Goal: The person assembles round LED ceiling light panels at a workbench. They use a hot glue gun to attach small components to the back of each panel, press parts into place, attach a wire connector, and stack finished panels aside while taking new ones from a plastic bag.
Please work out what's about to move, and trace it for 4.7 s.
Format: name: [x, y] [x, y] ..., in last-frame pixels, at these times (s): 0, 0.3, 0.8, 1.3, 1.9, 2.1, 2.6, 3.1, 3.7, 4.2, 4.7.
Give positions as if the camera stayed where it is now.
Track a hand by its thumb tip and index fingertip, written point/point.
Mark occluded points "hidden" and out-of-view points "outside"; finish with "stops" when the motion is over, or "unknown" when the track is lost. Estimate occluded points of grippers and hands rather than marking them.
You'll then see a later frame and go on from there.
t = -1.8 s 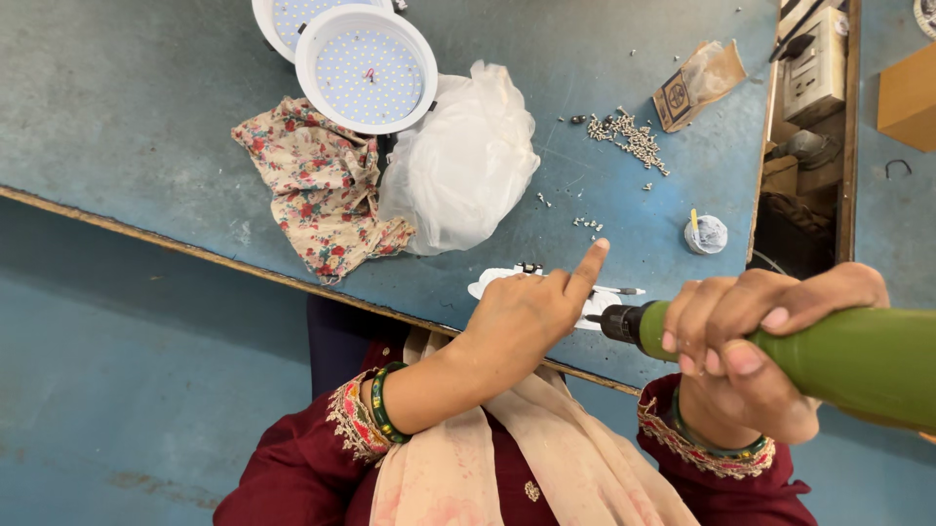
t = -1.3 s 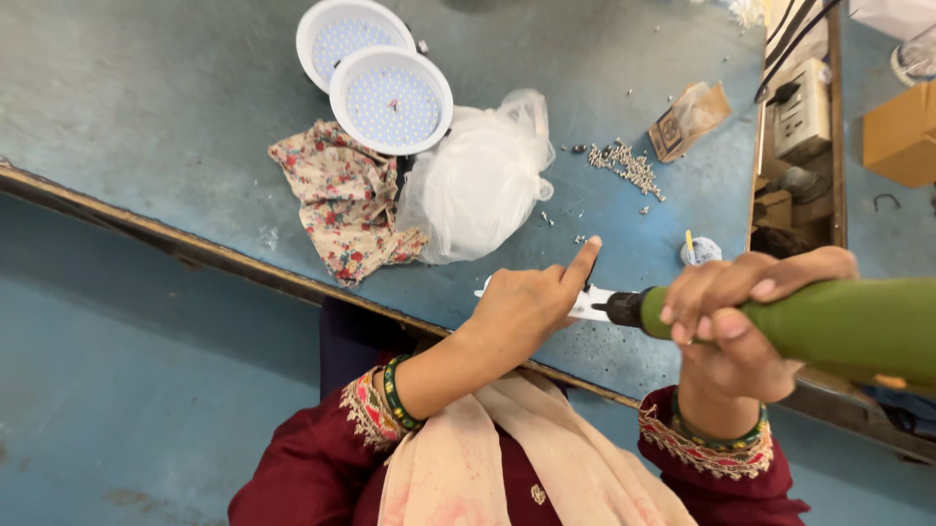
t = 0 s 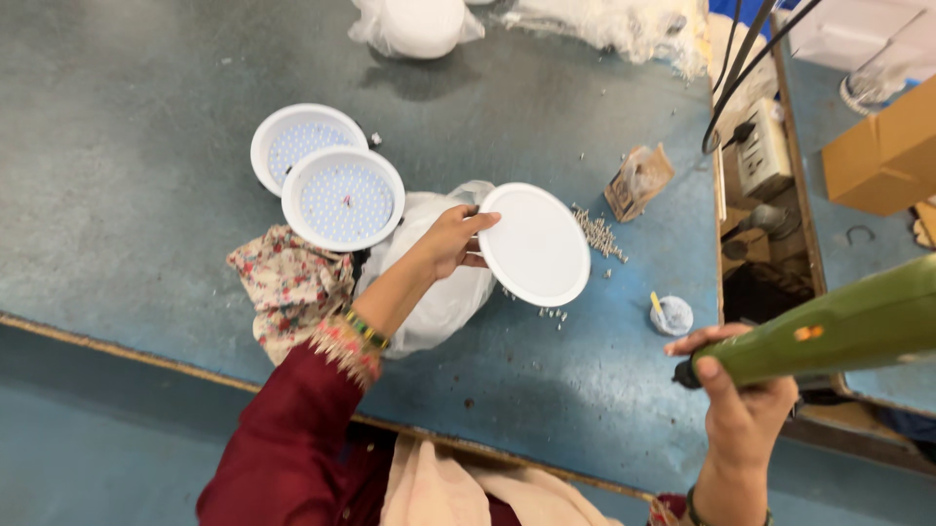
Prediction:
green electric screwdriver: [826, 330] [813, 344] [776, 348] [783, 300] [734, 243] stops
round white LED light panel: [534, 244] [506, 129] [493, 87] stops
round white LED light panel: [344, 199] [344, 199] [344, 199] [343, 194] [421, 310] [468, 350] [499, 408] [502, 396] [506, 393] [508, 394] [459, 341]
left hand: [499, 211]/[497, 210] [496, 107]/[489, 99] [382, 95]/[382, 83] [304, 161]/[284, 152] [398, 247]/[394, 227] [459, 328]/[457, 294] [451, 430]/[471, 425] [439, 421]/[485, 409] [472, 461]/[489, 407] [522, 392]/[512, 383] [416, 318]/[441, 303]
right hand: [703, 358]/[707, 339] [701, 359]/[710, 338] [682, 360]/[690, 337] [670, 365]/[685, 332] [564, 386]/[536, 368] [533, 384]/[536, 355] [566, 432]/[551, 404] [545, 452]/[546, 419] [559, 436]/[569, 425] [575, 431]/[581, 425] [571, 413]/[572, 406]

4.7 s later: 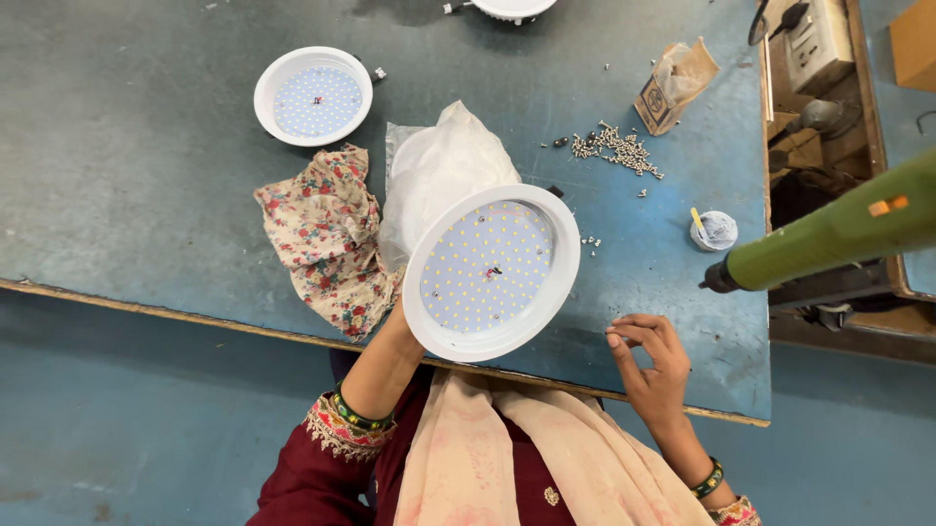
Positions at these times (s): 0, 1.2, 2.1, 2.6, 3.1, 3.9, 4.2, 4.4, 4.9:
round white LED light panel: [491, 273] [539, 325] stops
small black wire clamp: [559, 143] [559, 143] [559, 143] [564, 142] [581, 208] [546, 308] stops
left hand: [446, 254]/[469, 238] [554, 316]/[540, 309] [549, 296]/[541, 270] [576, 135]/[567, 128] [588, 215]/[584, 206] [541, 303]/[546, 300] stops
right hand: [611, 335]/[612, 328] [551, 372]/[561, 333] [536, 357]/[544, 318] [542, 354]/[548, 314] [543, 353]/[550, 316] [548, 348]/[546, 319] [549, 348]/[547, 319] [549, 349]/[547, 320] [682, 308]/[680, 307]

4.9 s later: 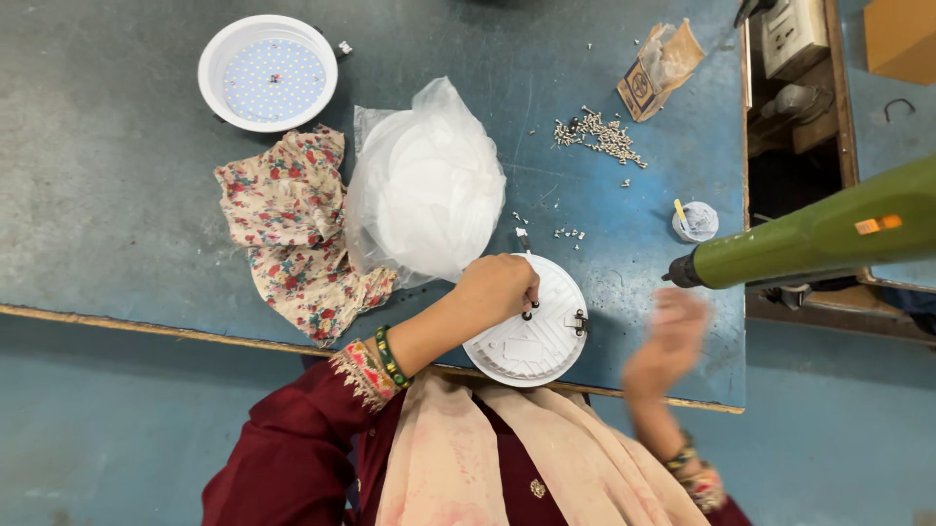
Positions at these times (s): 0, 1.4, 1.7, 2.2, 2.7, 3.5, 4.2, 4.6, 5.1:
green electric screwdriver: [819, 238] [679, 275] [656, 274] [680, 271] [663, 270] [608, 279] [699, 288] [737, 169] [823, 192]
round white LED light panel: [525, 320] [524, 318] [523, 317] [522, 317] [522, 319] [527, 319] [524, 328] [519, 326] [490, 202]
small black wire clamp: [534, 304] [536, 303] [536, 304] [535, 305] [532, 302] [533, 300] [529, 305] [503, 305] hidden
left hand: [524, 304]/[525, 299] [533, 312]/[534, 301] [533, 313]/[533, 301] [535, 314]/[536, 300] [532, 320]/[536, 298] [534, 316]/[536, 282] [526, 367]/[526, 310] [481, 377]/[501, 334] [411, 160]/[431, 160]
right hand: [666, 305]/[663, 304] [706, 319]/[684, 232] [689, 318]/[656, 238] [720, 322]/[679, 233] [710, 315]/[668, 228] [634, 309]/[613, 232] [686, 307]/[658, 235] [618, 270]/[612, 225] [652, 276]/[696, 244]

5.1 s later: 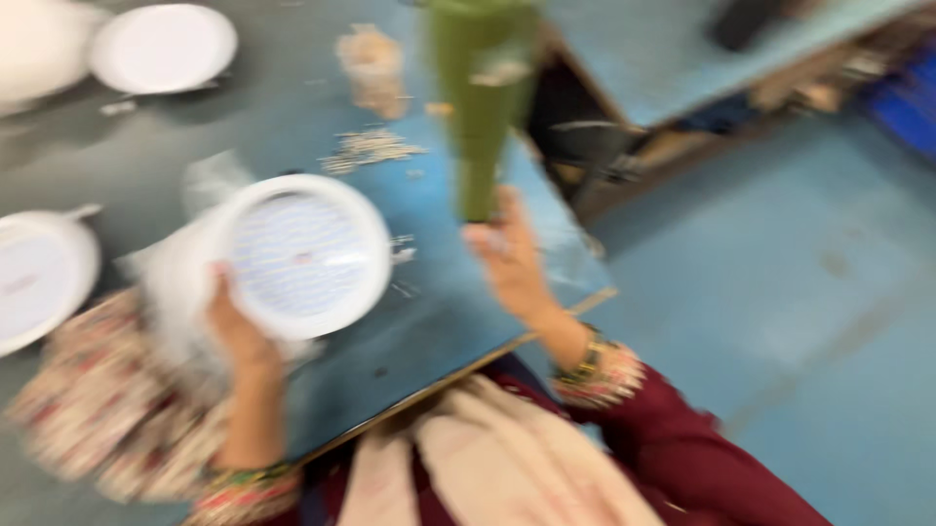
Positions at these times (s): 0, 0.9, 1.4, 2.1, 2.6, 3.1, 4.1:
green electric screwdriver: [480, 102] [413, 124] stops
round white LED light panel: [303, 259] [377, 305] stops
floral cloth: [110, 409] [110, 409] [169, 391] [227, 428] [276, 330] [281, 324] [111, 421]
left hand: [221, 267]/[246, 254] [191, 386]/[129, 376] [186, 451]/[168, 427] [207, 411]/[183, 386] [372, 401]/[281, 325] [395, 363]/[307, 321] [252, 267]/[222, 252]
right hand: [468, 231]/[491, 184] [444, 277]/[442, 277] [262, 390]/[221, 334] [325, 490]/[257, 450] [325, 348]/[299, 299] [314, 349]/[298, 304] [404, 351]/[387, 346]

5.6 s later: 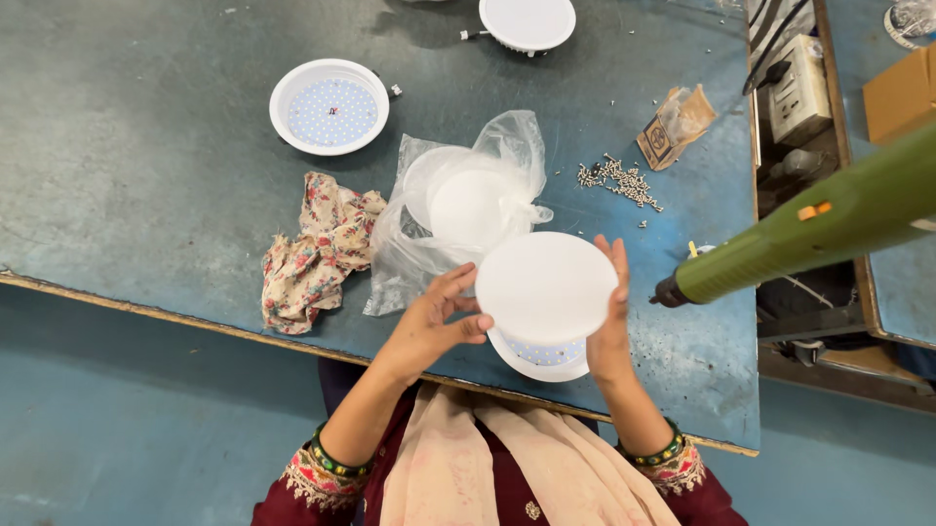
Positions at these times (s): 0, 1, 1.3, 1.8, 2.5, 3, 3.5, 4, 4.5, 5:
white diffuser disc: [546, 288] [540, 296] [556, 291] [557, 297] [548, 302] [557, 299] [558, 316] [549, 316] stops
left hand: [486, 319]/[480, 269] [508, 318]/[494, 273] [490, 301]/[493, 277] [498, 312]/[495, 294] [526, 339]/[497, 270] [522, 328]/[506, 282] [525, 362]/[506, 299] [515, 363]/[500, 305] [511, 365]/[498, 317] [512, 357]/[496, 282]
right hand: [629, 293]/[618, 239] [580, 331]/[590, 277] [625, 313]/[596, 273] [628, 311]/[608, 276] [631, 312]/[605, 278] [616, 330]/[606, 272] [581, 386]/[600, 294] [569, 384]/[593, 293] [571, 383]/[587, 294] [569, 363]/[584, 297]

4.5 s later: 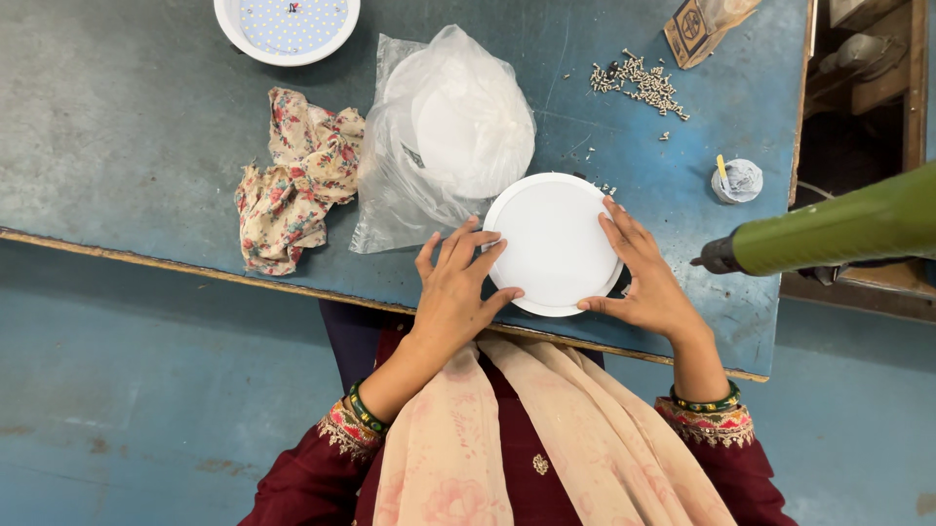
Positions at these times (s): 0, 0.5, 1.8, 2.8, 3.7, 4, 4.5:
round white LED light panel: [553, 244] [554, 247] [564, 285] [551, 305] [564, 301] stops
left hand: [515, 296]/[501, 246] [517, 287]/[498, 208] [582, 310]/[592, 252] [562, 338]/[569, 288] [580, 332]/[584, 284] [582, 336]/[580, 285] [584, 331]/[573, 284]
right hand: [578, 311]/[598, 217] [577, 291]/[595, 220] [587, 296]/[601, 271] [582, 298]/[593, 304] [595, 299]/[607, 297] [592, 301]/[603, 300] [587, 301]/[596, 296]

